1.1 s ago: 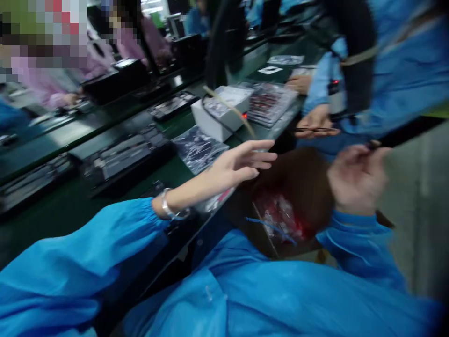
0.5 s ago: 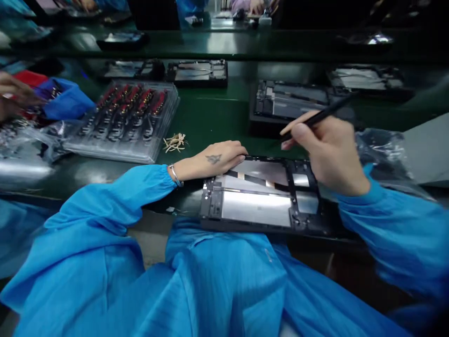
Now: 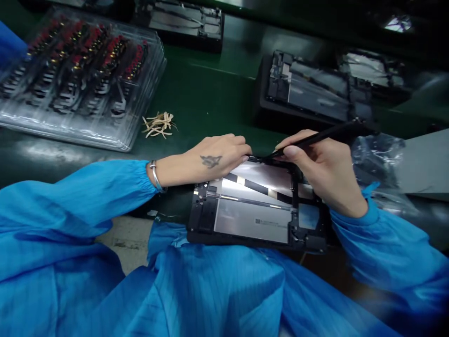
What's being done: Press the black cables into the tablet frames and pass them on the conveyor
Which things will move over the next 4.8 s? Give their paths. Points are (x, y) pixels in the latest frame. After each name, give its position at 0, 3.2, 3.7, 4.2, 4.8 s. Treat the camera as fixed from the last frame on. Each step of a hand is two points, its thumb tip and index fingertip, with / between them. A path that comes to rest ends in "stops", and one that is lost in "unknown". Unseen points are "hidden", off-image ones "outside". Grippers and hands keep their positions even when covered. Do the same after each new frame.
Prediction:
black tweezers: (316, 138) hidden hidden hidden (304, 137)
open tablet frame: (258, 201) (257, 211) stops
thin black flex cable: hidden hidden (92, 78) (152, 102) (266, 147)
left hand: (246, 158)/(246, 158) (107, 68)/(110, 73) (74, 52)/(85, 49) (273, 198)/(268, 186) (274, 141)/(260, 136)

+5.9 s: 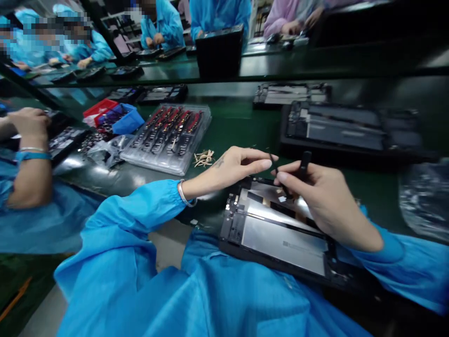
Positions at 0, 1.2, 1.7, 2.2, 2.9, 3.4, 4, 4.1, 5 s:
black tweezers: (303, 167) (348, 167) hidden hidden (317, 175) (348, 195) (348, 198) (347, 198) (355, 194)
open tablet frame: (284, 229) (284, 229) (284, 229) (284, 229) (284, 229) (293, 225) stops
thin black flex cable: (276, 172) (302, 170) hidden hidden (281, 167) (294, 186) (303, 196) (303, 196) (309, 195)
left hand: (275, 161)/(273, 165) (297, 154)/(287, 162) (197, 228)/(200, 227) (219, 225)/(224, 217) (292, 156)/(279, 164) (265, 184)/(261, 186) (277, 195)/(279, 190) (277, 196)/(281, 192) (279, 195)/(287, 194)
right hand: (275, 175)/(276, 178) (302, 165)/(302, 175) unknown

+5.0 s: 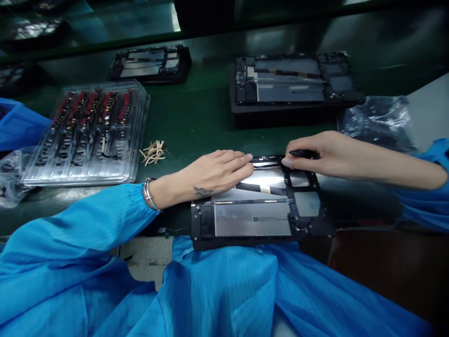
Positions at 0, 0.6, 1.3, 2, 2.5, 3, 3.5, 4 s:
black tweezers: (304, 154) (292, 160) (292, 155) (291, 249) outside (415, 190) (385, 164) hidden
open tablet frame: (258, 199) (258, 201) (256, 203) (254, 203) (259, 187) hidden (302, 158) hidden
thin black flex cable: (267, 166) (265, 168) (277, 167) (285, 164) hidden hidden hidden hidden
left hand: (240, 174)/(248, 170) (237, 174)/(252, 168) (258, 173)/(271, 162) (277, 156)/(259, 156) (276, 125)/(262, 122) (295, 111)/(241, 148) (253, 117)/(233, 150) (270, 68)/(249, 58)
right hand: (278, 164)/(291, 169) (279, 167)/(287, 171) (288, 159)/(291, 161) (260, 256)/(252, 217) (351, 226)/(342, 220) unknown

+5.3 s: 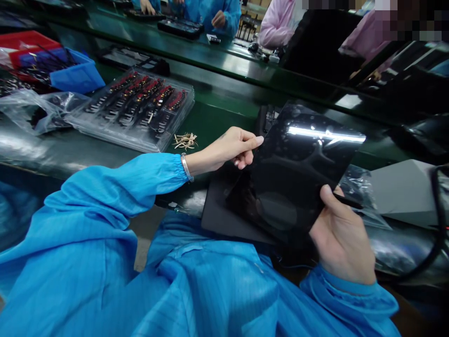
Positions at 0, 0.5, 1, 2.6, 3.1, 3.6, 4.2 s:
black tweezers: (347, 201) (346, 201) (352, 194) (349, 155) (344, 151) outside (403, 235)
open tablet frame: (302, 178) (300, 177) (267, 167) hidden (252, 88) stops
open tablet frame: (269, 117) (269, 117) (269, 117) (301, 133) (298, 132) (251, 174) (236, 194)
black foam pad: (228, 211) (228, 211) (228, 211) hidden (247, 99) stops
left hand: (282, 135)/(250, 151) (281, 137)/(250, 152) (263, 148)/(271, 137) unknown
right hand: (315, 188)/(326, 185) (318, 186)/(324, 184) (292, 203)/(302, 188) (332, 149)/(340, 141) (330, 146)/(333, 137) outside (386, 220)/(381, 220)

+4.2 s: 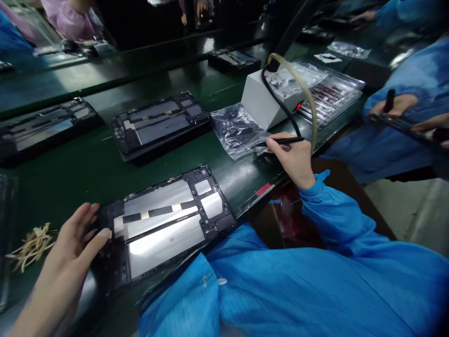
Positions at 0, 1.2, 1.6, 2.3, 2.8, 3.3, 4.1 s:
black tweezers: (281, 141) (311, 153) outside (283, 179) (153, 165) stops
open tablet frame: (165, 225) (180, 229) (180, 229) (180, 229) (157, 240) (157, 239) (164, 235)
left hand: (118, 228)/(92, 198) (169, 178)/(186, 154) (363, 164)/(379, 154) (164, 180)/(168, 167) (131, 219)/(146, 203) stops
right hand: (266, 140)/(266, 140) (292, 152)/(287, 152) outside unknown

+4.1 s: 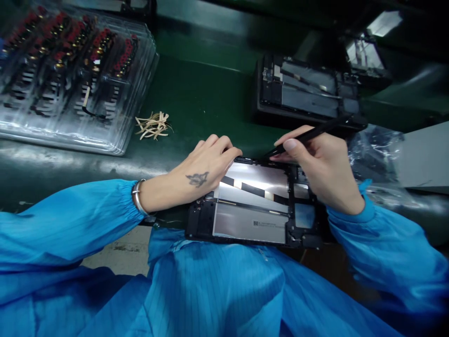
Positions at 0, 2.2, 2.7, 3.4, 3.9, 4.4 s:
black tweezers: (309, 136) hidden hidden (346, 103) (334, 111) (317, 123)
thin black flex cable: hidden hidden (152, 9) (319, 92) (296, 113) (299, 117)
left hand: (224, 164)/(237, 158) (106, 77)/(111, 74) outside (302, 114)/(283, 117) (293, 96)/(277, 102) (302, 111)/(271, 126)

